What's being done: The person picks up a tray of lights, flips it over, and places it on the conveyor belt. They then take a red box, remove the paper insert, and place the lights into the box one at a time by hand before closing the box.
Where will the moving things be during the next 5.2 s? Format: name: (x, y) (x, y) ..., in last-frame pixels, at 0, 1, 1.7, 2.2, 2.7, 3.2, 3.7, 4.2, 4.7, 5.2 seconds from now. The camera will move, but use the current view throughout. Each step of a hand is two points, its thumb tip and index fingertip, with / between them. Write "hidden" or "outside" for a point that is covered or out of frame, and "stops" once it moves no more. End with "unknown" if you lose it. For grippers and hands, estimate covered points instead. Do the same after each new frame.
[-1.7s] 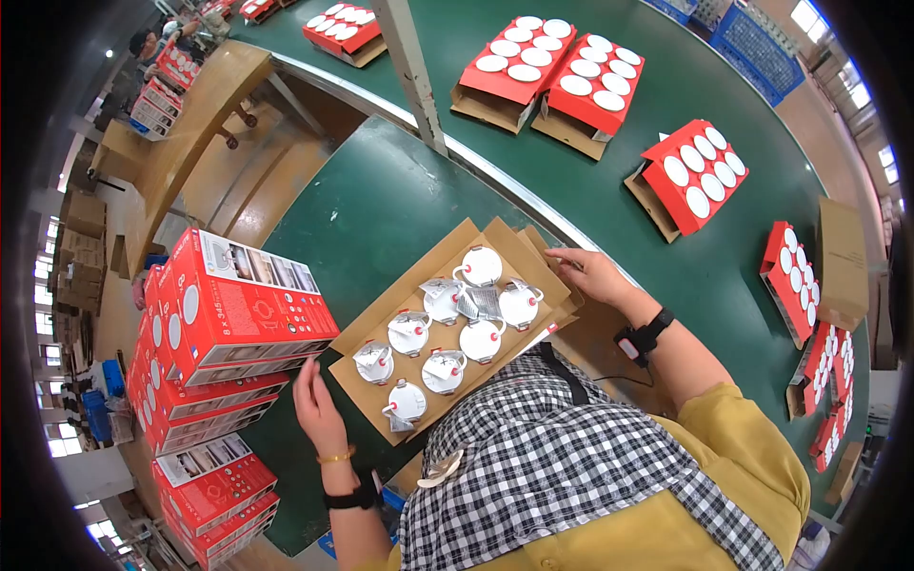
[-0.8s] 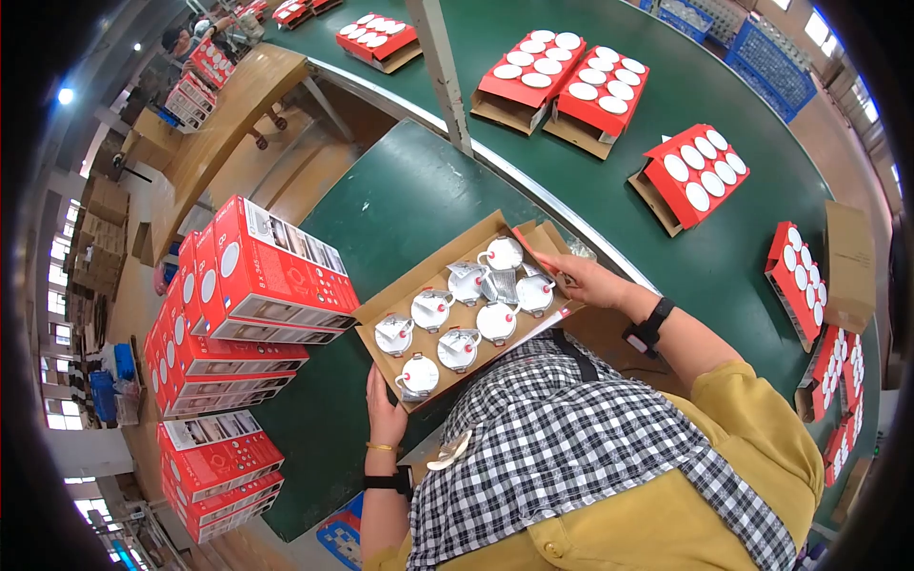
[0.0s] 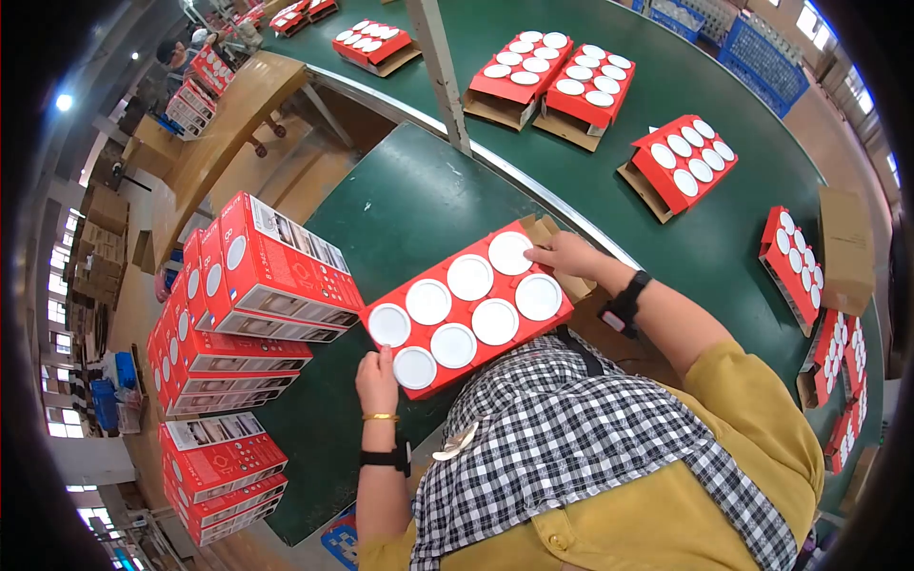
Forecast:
red cardboard tray of eight lights: (464, 308) (750, 284) (745, 240) (741, 231) stops
red Xanlite product box: (288, 264) (288, 264) (288, 264) (290, 255) (450, 253) (496, 266) (513, 265) (520, 268) (526, 274) (543, 283)
small metal blade tool: hidden hidden hidden (678, 300) (537, 277) (560, 263) (585, 266) (590, 271) (598, 277) (605, 295)
left hand: (384, 347)/(380, 366) (530, 293)/(528, 282) (426, 309)/(419, 286) (313, 276)/(263, 264) (461, 328)/(421, 297) (517, 339)/(501, 304) (533, 336)/(524, 300) (542, 342)/(534, 307) (548, 348)/(542, 316) (561, 359)/(562, 329)
right hand: (523, 254)/(539, 262) (730, 346)/(721, 340) (732, 266)/(715, 273) (689, 279)/(683, 281) (552, 282)/(537, 289) (573, 265)/(564, 281) (598, 265)/(586, 285) (605, 272)/(596, 294) (612, 278)/(599, 300) (609, 299)/(601, 320)

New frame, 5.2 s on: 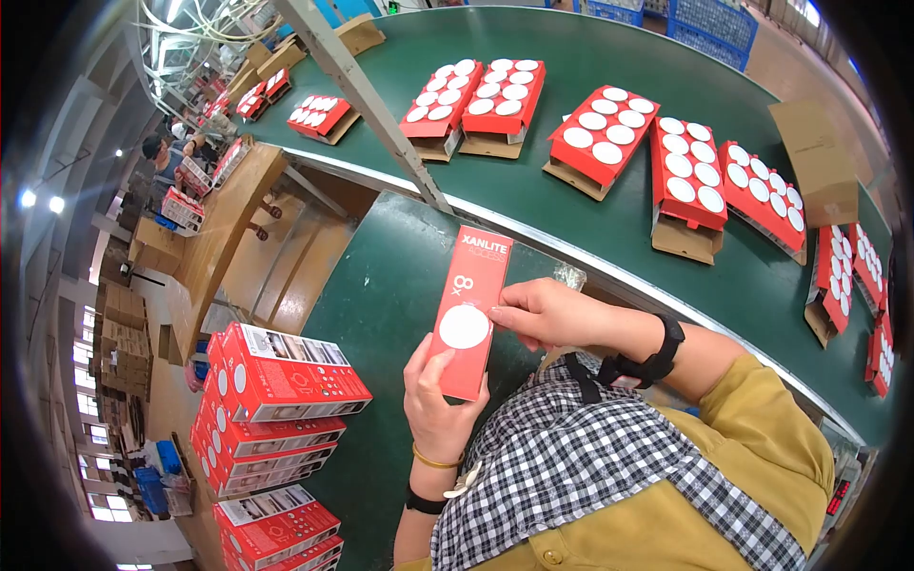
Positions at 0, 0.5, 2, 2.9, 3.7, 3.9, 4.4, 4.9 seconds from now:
red Xanlite product box: (470, 310) (476, 316) (481, 384) (531, 351) (524, 364) (537, 360) (528, 362) (512, 368)
small metal blade tool: (496, 310) (499, 333) (506, 327) (615, 308) (623, 336) (637, 326) (595, 321) (565, 297)
left hand: (481, 376)/(448, 352) (478, 379)/(445, 354) (478, 406)/(470, 386) (502, 409)/(476, 386) (486, 399)/(468, 373) (530, 372)/(525, 354) (593, 351)/(583, 335) (548, 362)/(548, 356)
right hand: (493, 313)/(505, 332) (503, 342)/(521, 359) (503, 346)/(478, 332) (616, 327)/(603, 308) (623, 349)/(612, 338) (627, 335)/(619, 328) (604, 331)/(601, 324) (572, 305)/(569, 304)

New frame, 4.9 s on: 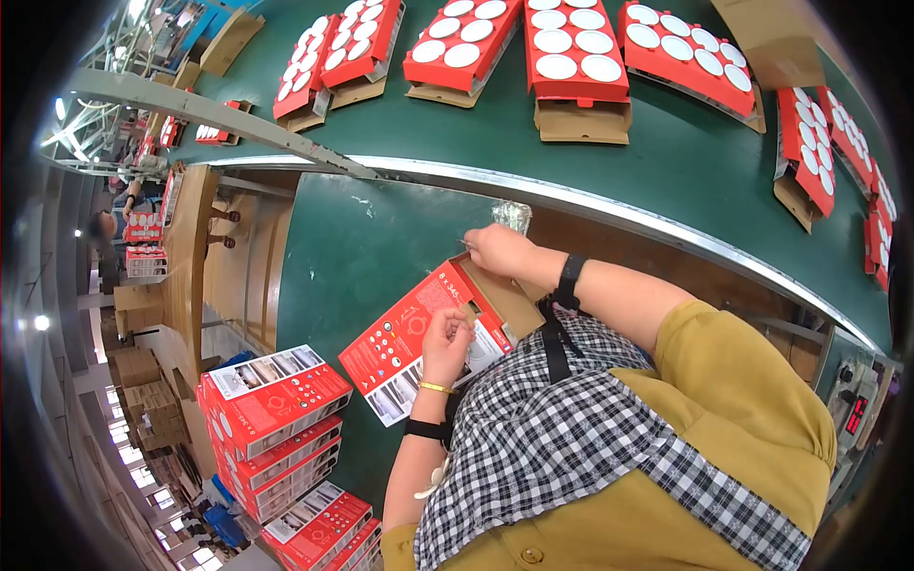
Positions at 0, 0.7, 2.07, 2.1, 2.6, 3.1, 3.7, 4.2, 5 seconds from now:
red Xanlite product box: (426, 338) (416, 341) (412, 346) (413, 346) (413, 344) (411, 343) (411, 346) (406, 348) (396, 351)
white paper insert: hidden hidden hidden hidden hidden hidden (458, 314) (458, 314) (458, 291)
small metal blade tool: (467, 244) (498, 300) (528, 243) (529, 242) (533, 246) (539, 266) (547, 292) (546, 300) hidden
left hand: (464, 322)/(462, 315) (443, 310)/(441, 304) (446, 316)/(445, 309) (447, 316)/(446, 308) (447, 319)/(446, 311) (443, 316)/(442, 309) (428, 327)/(426, 320) (439, 324)/(438, 319) (426, 328)/(425, 321)
right hand: (476, 251)/(475, 249) (501, 304)/(488, 302) (518, 258)/(521, 248) (522, 255)/(526, 247) (526, 255)/(531, 250) (525, 298)/(524, 293) (520, 266)/(516, 288) (511, 284)/(523, 300) (513, 275)/(522, 266)

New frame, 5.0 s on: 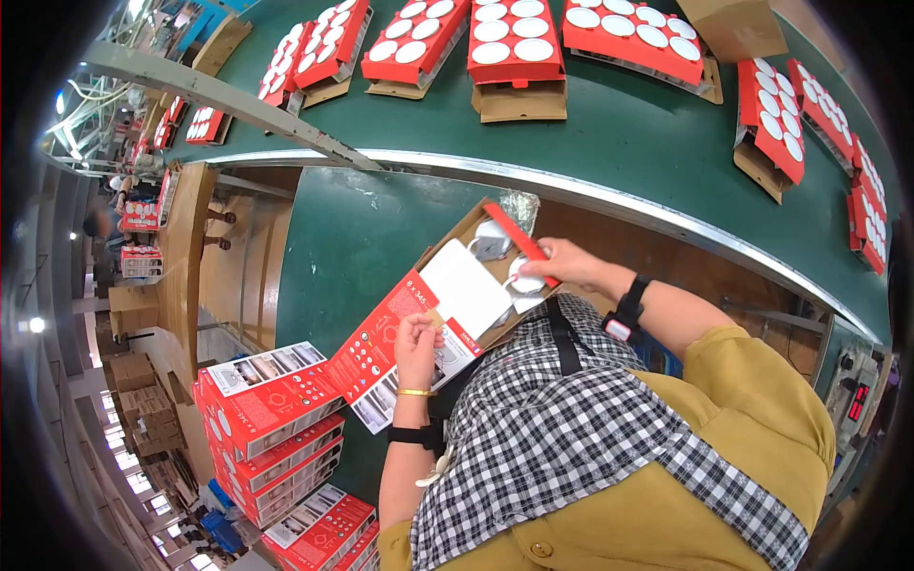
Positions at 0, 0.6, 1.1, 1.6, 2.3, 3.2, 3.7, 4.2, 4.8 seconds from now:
red cardboard tray of eight lights: (488, 274) (526, 242) (530, 233) (524, 247) (524, 242) (514, 240) stops
white paper insert: (464, 287) (501, 251) (506, 245) (386, 312) (384, 347) (384, 379) (407, 374) stops
left hand: (431, 326)/(430, 319) (484, 308)/(467, 275) (521, 306)/(502, 254) (413, 335)/(412, 299) (439, 385)/(408, 354) (401, 317)/(388, 303) (412, 289)/(398, 265) (422, 284)/(418, 264) (421, 265)/(409, 265)
right hand: (520, 270)/(526, 262) (585, 212)/(580, 202) (597, 206)/(590, 192) (596, 203)/(590, 198) (598, 199)/(594, 194) (589, 198)/(581, 183) (585, 198)/(576, 180) (586, 199)/(579, 181) (585, 196)/(583, 182)

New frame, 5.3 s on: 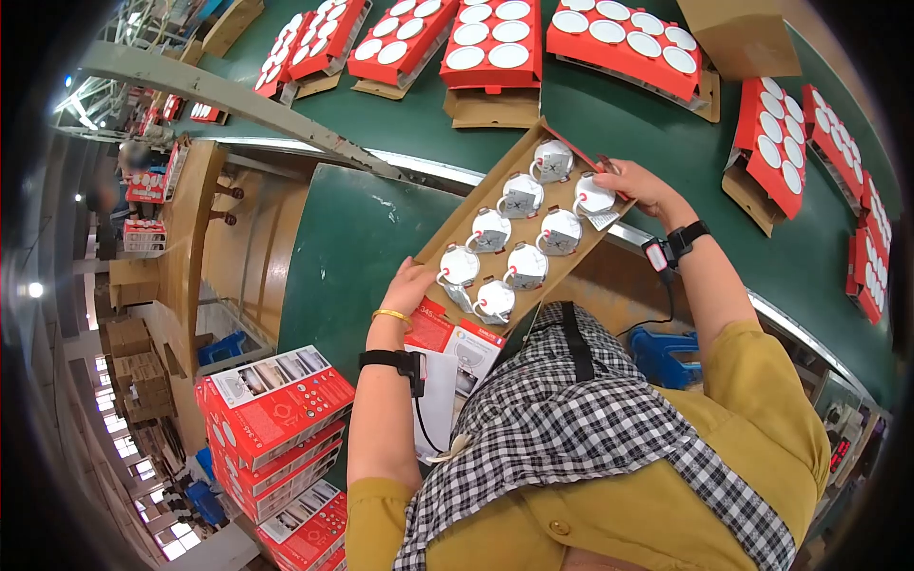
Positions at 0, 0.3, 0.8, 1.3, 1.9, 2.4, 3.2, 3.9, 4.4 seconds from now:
red cardboard tray of eight lights: (520, 231) (518, 245) (518, 236) (519, 246) (499, 301) (489, 294) (502, 286) stops
left hand: (439, 278)/(444, 277) (427, 272)/(426, 271) (431, 280)/(431, 272) (499, 352)/(496, 349) (433, 364)/(430, 362) (405, 315)/(397, 320) (418, 298)/(412, 291) (426, 289)/(437, 287) (427, 298)/(438, 292)
right hand: (593, 179)/(589, 162) (586, 217)/(588, 215) (590, 194)/(590, 191) (584, 205)/(584, 209) (579, 278)/(578, 266) (571, 288)/(571, 265) (580, 276)/(581, 264) (578, 270)/(578, 257) (584, 262)/(583, 247)

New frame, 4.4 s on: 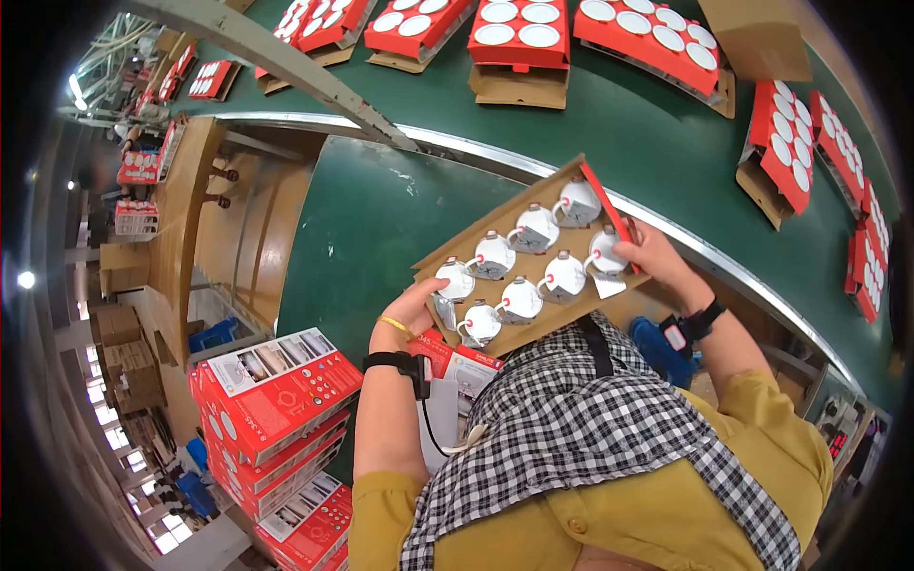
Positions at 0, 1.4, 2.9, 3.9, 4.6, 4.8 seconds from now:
red cardboard tray of eight lights: (526, 261) (516, 249) (540, 301) stops
left hand: (447, 279)/(457, 274) (428, 267)/(442, 269) (460, 290)/(479, 294) (462, 294)/(478, 294) (453, 300)/(471, 297) (450, 301)/(469, 296)
right hand: (612, 247)/(609, 233) (570, 204)/(591, 215) (633, 287)/(630, 268) (631, 292)/(628, 266) stops

